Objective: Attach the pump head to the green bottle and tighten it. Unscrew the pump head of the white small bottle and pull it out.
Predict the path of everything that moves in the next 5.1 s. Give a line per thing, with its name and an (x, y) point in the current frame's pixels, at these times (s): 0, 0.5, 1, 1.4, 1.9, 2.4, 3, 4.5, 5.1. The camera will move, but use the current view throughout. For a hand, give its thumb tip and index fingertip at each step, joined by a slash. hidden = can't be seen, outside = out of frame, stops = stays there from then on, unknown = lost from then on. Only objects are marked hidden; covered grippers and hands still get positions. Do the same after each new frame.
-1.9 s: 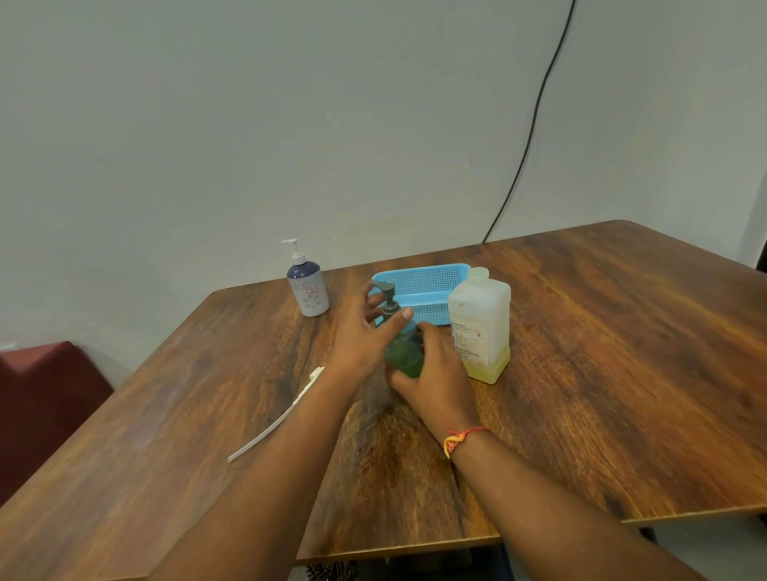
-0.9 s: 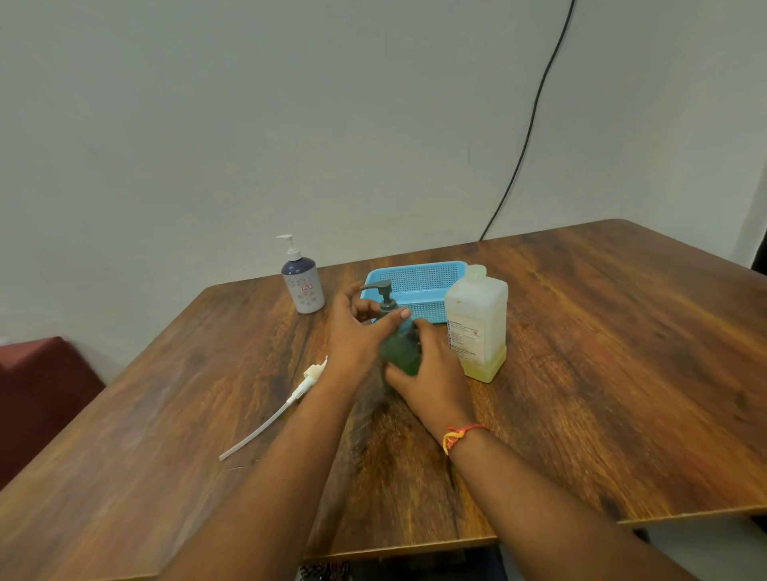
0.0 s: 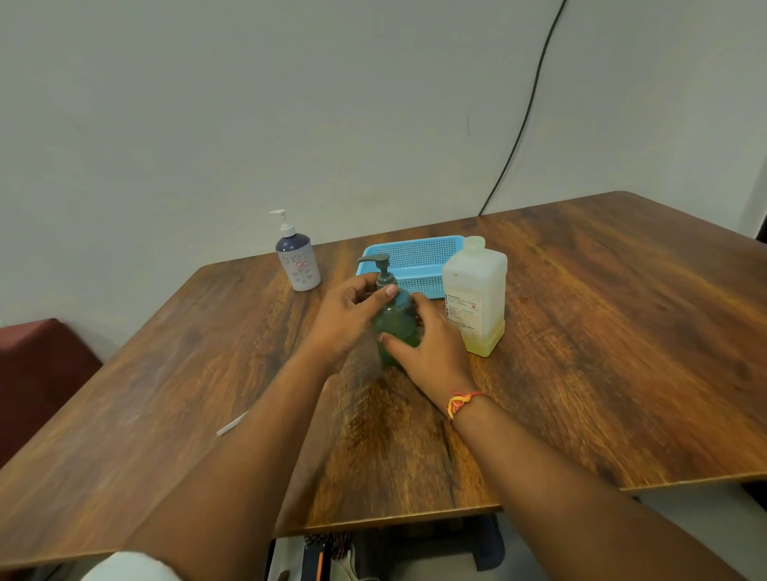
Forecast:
green bottle: (395, 322) (380, 312) (371, 239) (379, 259) stops
dark green pump head: (381, 267) (369, 261) (355, 189) (371, 224) stops
small white bottle with purple top: (298, 262) (298, 262) (298, 262) (298, 262) (298, 262) (291, 260) (293, 265) (392, 346) (399, 344)
white pump head with short tube: (285, 224) (285, 224) (285, 224) (285, 224) (285, 224) (285, 224) (285, 224) (376, 283) (378, 285)
left hand: (392, 290)/(398, 282) (389, 311)/(376, 289) (383, 231)/(361, 226) (394, 260)/(369, 254) (307, 276)/(275, 282) (316, 270)/(289, 265) (310, 277)/(291, 266) (382, 290)/(396, 289) (404, 288)/(379, 293)
right hand: (380, 334)/(404, 294) (377, 343)/(398, 304) (377, 341)/(393, 319) (380, 336)/(395, 317) (380, 343)/(393, 323) (368, 347)/(379, 330) (367, 347)/(378, 328) (366, 348)/(388, 303) (371, 354)/(399, 311)

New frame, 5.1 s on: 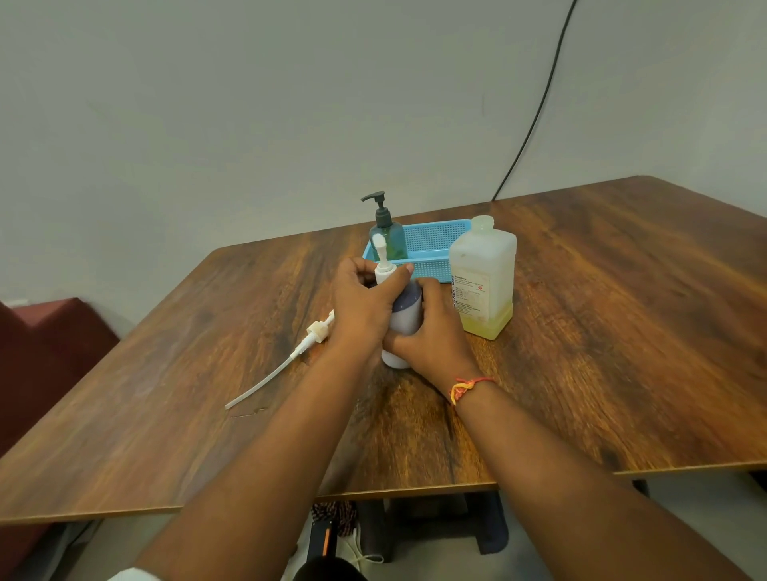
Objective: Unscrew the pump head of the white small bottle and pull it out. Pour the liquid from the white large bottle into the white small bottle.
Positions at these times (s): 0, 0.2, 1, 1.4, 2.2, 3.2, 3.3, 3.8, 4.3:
white pump head with short tube: (383, 262) (385, 264) (387, 261) (387, 262) (314, 171) (364, 327) (365, 329) (354, 334) (354, 334)
left hand: (410, 266)/(385, 271) (420, 266)/(405, 267) (403, 274)/(390, 272) (409, 272)/(403, 265) (324, 174)/(324, 178) (365, 322)/(366, 332) (361, 320)/(359, 326) (378, 321)/(355, 296) (427, 324)/(367, 282)
right hand: (375, 332)/(404, 291) (375, 331)/(406, 292) (374, 326)/(408, 287) (372, 326)/(405, 288) (375, 324)/(406, 284) (372, 324)/(408, 280) (372, 325)/(413, 275) (413, 291)/(452, 260) (470, 280)/(524, 217)

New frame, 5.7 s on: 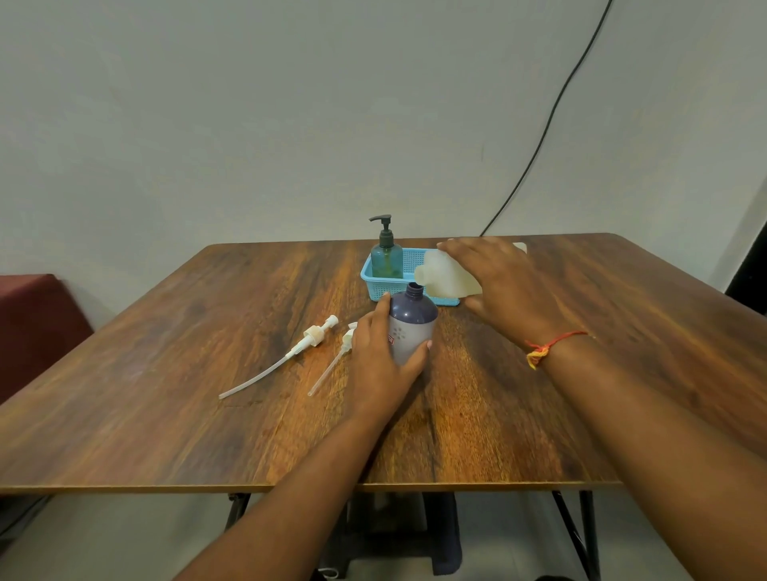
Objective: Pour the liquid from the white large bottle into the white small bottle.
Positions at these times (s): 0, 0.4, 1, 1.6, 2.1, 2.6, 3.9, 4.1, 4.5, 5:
large translucent white bottle: (466, 271) (468, 265) (467, 263) (468, 261) (468, 260) (468, 259) (469, 257) stops
right hand: (460, 296)/(448, 242) (466, 290)/(444, 241) (470, 284)/(443, 240) (471, 281)/(442, 238) (468, 277)/(442, 238) (470, 275)/(441, 238) stops

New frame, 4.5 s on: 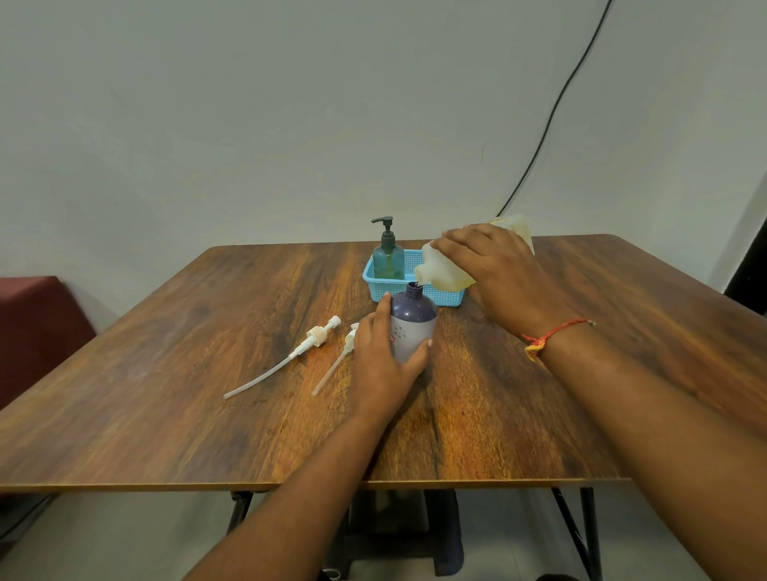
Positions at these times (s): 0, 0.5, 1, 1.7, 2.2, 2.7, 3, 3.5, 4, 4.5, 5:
large translucent white bottle: (471, 255) (471, 254) (471, 252) (472, 249) (473, 245) (474, 243) (473, 241) (474, 238) (472, 237) (471, 233) (468, 230)
right hand: (474, 273)/(442, 236) (475, 271)/(442, 236) (475, 269)/(442, 234) (471, 265)/(442, 232) (467, 262)/(441, 232) (469, 259)/(441, 230) (469, 258)/(440, 228) (470, 253)/(439, 229) (469, 253)/(436, 229) (468, 253)/(432, 228) (461, 251)/(427, 228)

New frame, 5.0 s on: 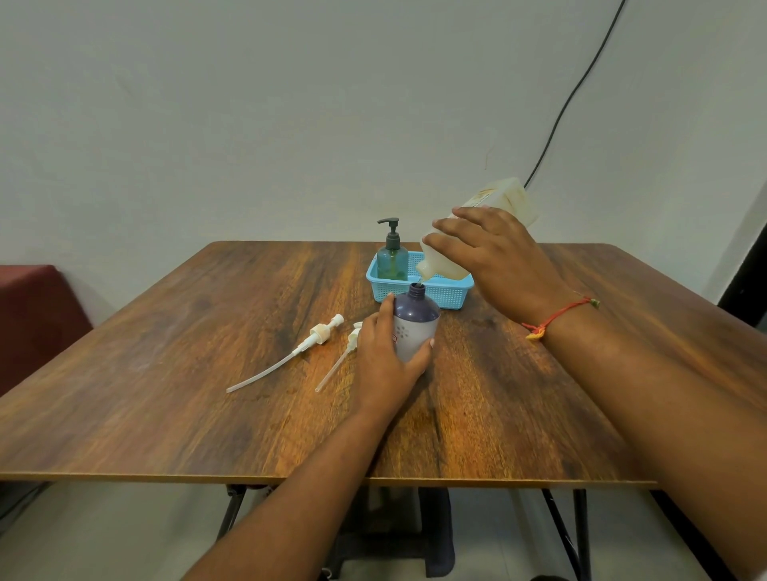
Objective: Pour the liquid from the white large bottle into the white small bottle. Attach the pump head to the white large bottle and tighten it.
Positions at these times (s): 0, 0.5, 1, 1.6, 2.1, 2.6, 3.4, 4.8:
large translucent white bottle: (476, 234) (474, 230) (469, 230) (465, 227) (469, 235) (457, 288) (465, 319) (470, 323)
white pump head with long tube: (306, 344) (306, 344) (306, 344) (306, 344) (306, 344) (306, 344) (326, 330) (411, 164)
left hand: (429, 341)/(387, 293) (430, 341)/(387, 293) (429, 340)/(386, 293) (429, 339)/(386, 293) (428, 339)/(385, 295) (428, 340)/(384, 295) (345, 319)/(335, 307) (404, 145)/(400, 154)
right hand: (468, 254)/(436, 230) (465, 253)/(433, 231) (463, 258)/(427, 235) (457, 257)/(421, 239) (463, 265)/(427, 240) (448, 307)/(465, 259) (459, 317)/(490, 289) (462, 325)/(496, 289)

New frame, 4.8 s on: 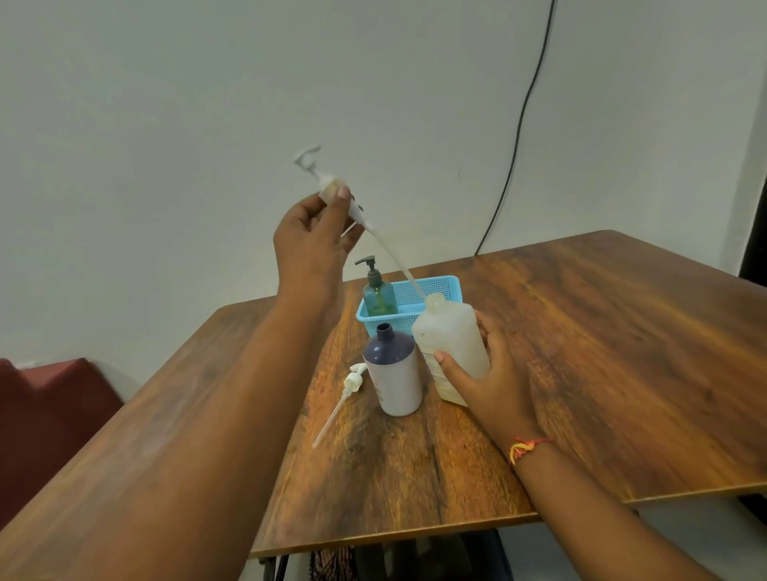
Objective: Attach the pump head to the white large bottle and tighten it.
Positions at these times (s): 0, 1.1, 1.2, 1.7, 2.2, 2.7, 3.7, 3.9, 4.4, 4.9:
large translucent white bottle: (452, 350) (464, 344) (465, 345) (469, 342) stops
white pump head with long tube: (354, 212) (438, 281) (440, 280) (447, 274) (448, 272) (460, 267) (472, 275) (459, 272) (459, 276) (464, 285)
left hand: (342, 197)/(346, 203) (448, 294)/(440, 291) (446, 295)/(443, 281) (464, 281)/(444, 260) (479, 279)/(452, 262) (483, 277)/(463, 263) (469, 279)/(464, 268) (483, 280)/(451, 263) (464, 283)/(445, 266) (417, 303)/(413, 289)
right hand: (442, 355)/(474, 310) (452, 346)/(488, 302) (456, 343)/(490, 302) (464, 338)/(499, 299) (468, 336)/(503, 296) (478, 332)/(505, 295) (482, 330)/(507, 298) (475, 334)/(506, 298) (470, 333)/(499, 299) (458, 346)/(502, 312)

